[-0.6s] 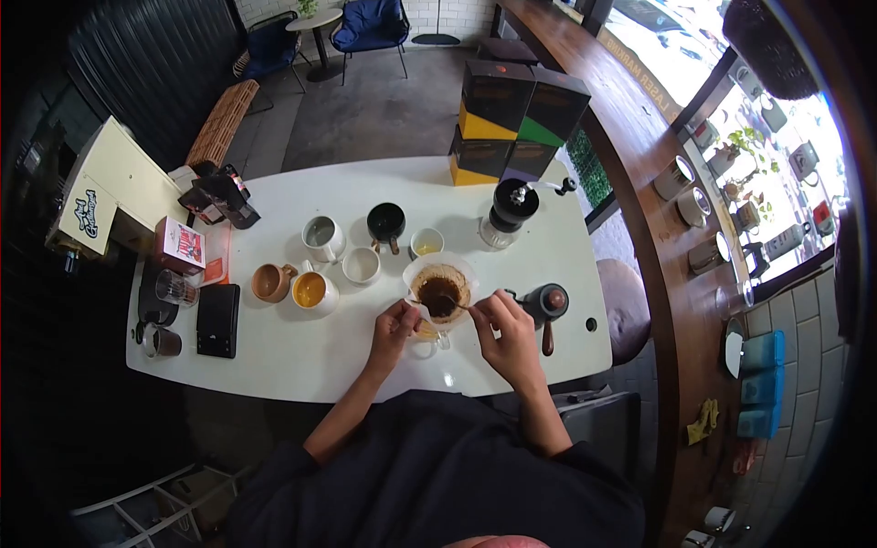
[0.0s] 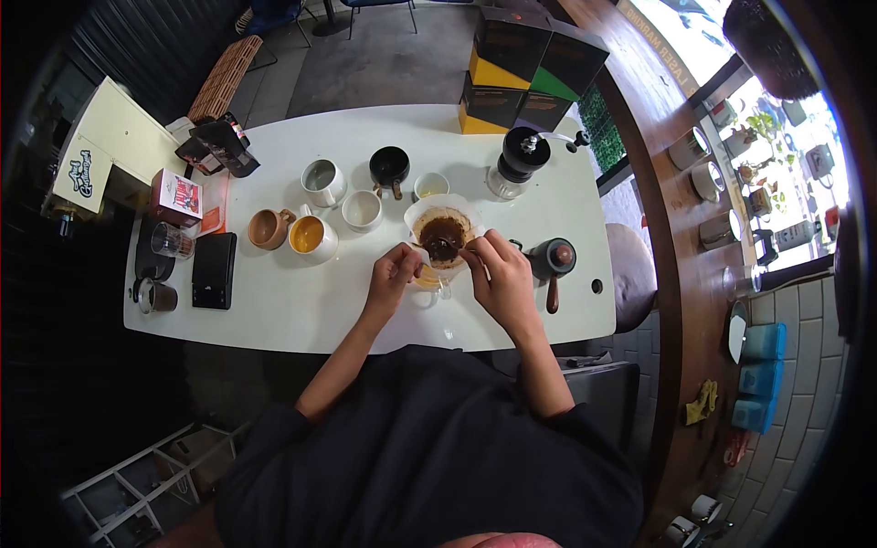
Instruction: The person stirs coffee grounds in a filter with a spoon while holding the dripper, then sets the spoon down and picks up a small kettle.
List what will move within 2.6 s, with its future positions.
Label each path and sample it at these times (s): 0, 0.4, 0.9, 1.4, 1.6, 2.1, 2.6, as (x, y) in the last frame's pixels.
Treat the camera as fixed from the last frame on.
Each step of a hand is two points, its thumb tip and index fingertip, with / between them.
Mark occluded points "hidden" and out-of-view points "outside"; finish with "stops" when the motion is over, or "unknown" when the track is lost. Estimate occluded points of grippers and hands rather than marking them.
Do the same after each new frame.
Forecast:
metal spoon: (458, 251) (459, 245) (466, 246) (475, 251) (472, 251) (472, 252) (482, 247)
right hand: (470, 255)/(473, 252) (467, 250)/(477, 248) (477, 244)/(483, 249) (494, 245)/(493, 264) (496, 246)/(498, 271) (499, 245)/(500, 269) (503, 249)/(501, 268)

